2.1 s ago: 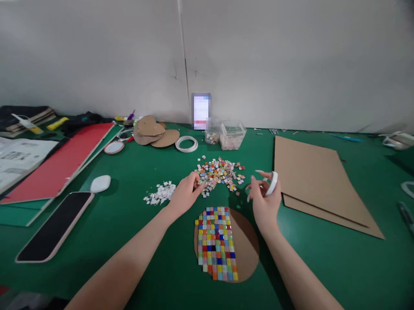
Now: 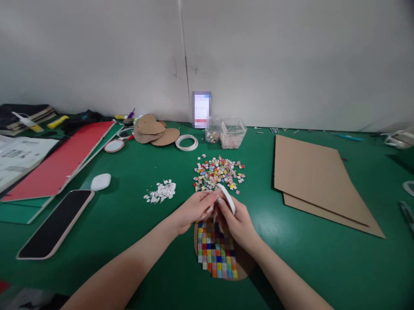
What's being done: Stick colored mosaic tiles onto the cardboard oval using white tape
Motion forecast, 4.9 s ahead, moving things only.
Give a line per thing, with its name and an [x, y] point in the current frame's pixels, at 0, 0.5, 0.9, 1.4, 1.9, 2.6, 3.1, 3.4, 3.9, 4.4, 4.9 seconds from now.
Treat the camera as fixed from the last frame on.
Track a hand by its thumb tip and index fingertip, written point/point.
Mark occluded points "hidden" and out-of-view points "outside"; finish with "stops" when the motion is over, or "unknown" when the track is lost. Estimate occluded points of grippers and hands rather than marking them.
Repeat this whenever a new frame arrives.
white tape roll: [226, 200] [224, 200] [225, 198] [225, 198] [225, 197] [235, 190] [245, 185] [243, 185] [247, 183] [249, 183] [250, 182]
small pale mosaic tile: [217, 195] [218, 196] [219, 196] [218, 196] [217, 195] [214, 186] [212, 185] [210, 184] [207, 183] stops
left hand: [220, 190]/[212, 208] [222, 195]/[219, 209] [221, 193]/[216, 207] [219, 194]/[216, 206] [218, 195]/[216, 206] [214, 189]/[215, 201] [212, 187]/[213, 201] [210, 185]/[210, 198] [208, 184]/[208, 196] stops
right hand: [218, 200]/[214, 205] [219, 199]/[215, 209] [221, 196]/[214, 198] [223, 195]/[221, 198] [222, 194]/[221, 199] [233, 187]/[230, 186] [237, 185]/[235, 175] [238, 185]/[233, 181] [243, 182]/[236, 176] [240, 183]/[241, 181] [245, 180]/[241, 179]

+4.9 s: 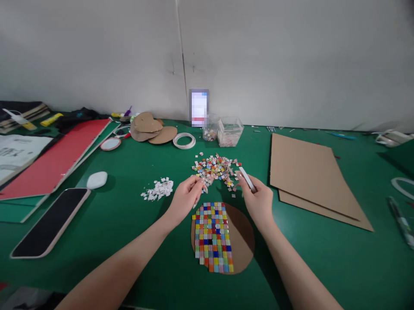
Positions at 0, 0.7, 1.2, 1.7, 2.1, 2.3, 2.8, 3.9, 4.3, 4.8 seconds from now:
white tape roll: [246, 179] [259, 194] [248, 205] [250, 210] [250, 208] [250, 208] [249, 213] [248, 206] [247, 212] [246, 214]
small pale mosaic tile: [202, 179] [208, 183] [219, 197] [220, 198] [221, 199] [221, 199] [218, 199] stops
left hand: [203, 179]/[204, 191] [209, 187]/[207, 200] [218, 199]/[211, 211] [219, 200]/[215, 214] [219, 201]/[216, 214] [220, 201]/[216, 214] [218, 200]/[212, 216] [218, 198]/[215, 209] [214, 198]/[212, 209] [213, 198]/[212, 209]
right hand: [241, 177]/[238, 176] [242, 184]/[238, 203] [221, 193]/[223, 207] [223, 195]/[222, 207] [223, 195]/[224, 208] [223, 196]/[224, 209] [218, 200]/[221, 213] [222, 193]/[219, 207] [216, 199]/[221, 215] [215, 201]/[220, 216]

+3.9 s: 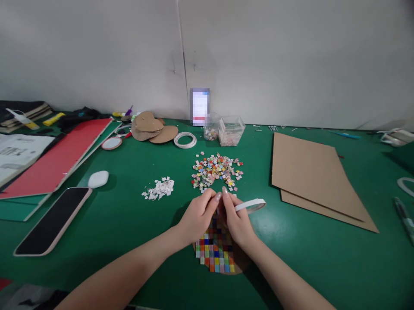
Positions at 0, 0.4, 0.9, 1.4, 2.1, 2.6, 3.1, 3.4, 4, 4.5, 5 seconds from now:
white tape roll: [250, 206] [248, 212] [247, 214] [249, 210] [248, 214] [249, 214] [250, 211] [251, 213] stops
right hand: [223, 193]/[220, 206] [217, 198]/[222, 215] [216, 200]/[221, 215] [220, 197]/[220, 211] [216, 201]/[223, 214] [217, 202]/[219, 215] [220, 199]/[222, 213] [219, 200]/[221, 213] [218, 203]/[221, 215] [220, 201]/[222, 214] [220, 203]/[226, 217]

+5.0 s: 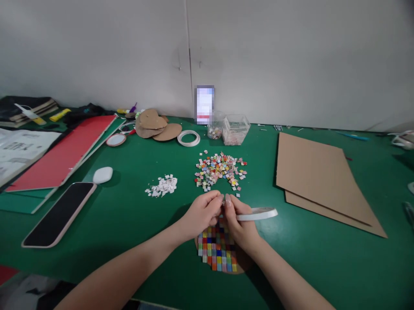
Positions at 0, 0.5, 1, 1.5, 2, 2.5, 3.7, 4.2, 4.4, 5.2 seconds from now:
left hand: [222, 194]/[214, 206] [221, 192]/[215, 206] [223, 200]/[220, 210] [223, 195]/[218, 209] [221, 198]/[216, 209] [222, 202]/[215, 212] [223, 196]/[217, 210] [221, 195]/[223, 208] [223, 196]/[224, 207] [182, 167]/[174, 173]
right hand: [223, 202]/[229, 216] [228, 199]/[229, 214] [224, 201]/[227, 216] [225, 202]/[229, 216] [222, 201]/[227, 216] [224, 202]/[225, 218] [227, 198]/[226, 213] stops

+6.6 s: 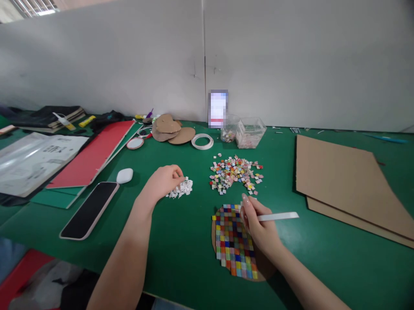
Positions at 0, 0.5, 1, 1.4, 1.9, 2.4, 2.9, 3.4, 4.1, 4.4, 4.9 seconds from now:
left hand: [187, 178]/[182, 181] [182, 177]/[186, 173] [186, 180]/[189, 170] [184, 178]/[187, 172] [190, 172]/[188, 175] [211, 179]/[202, 180] [222, 190]/[208, 186] [224, 188]/[208, 186] [215, 179]/[209, 190] stops

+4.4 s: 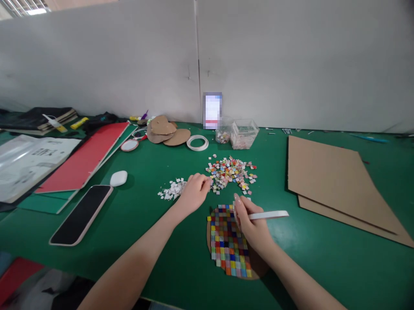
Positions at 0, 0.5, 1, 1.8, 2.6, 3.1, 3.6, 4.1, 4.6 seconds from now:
left hand: [209, 180]/[205, 190] [209, 179]/[202, 190] [210, 179]/[207, 186] [181, 183]/[172, 185] [178, 179]/[174, 180] [172, 180]/[176, 178] [173, 181]/[177, 177] [173, 179]/[175, 177] [197, 176]/[195, 186]

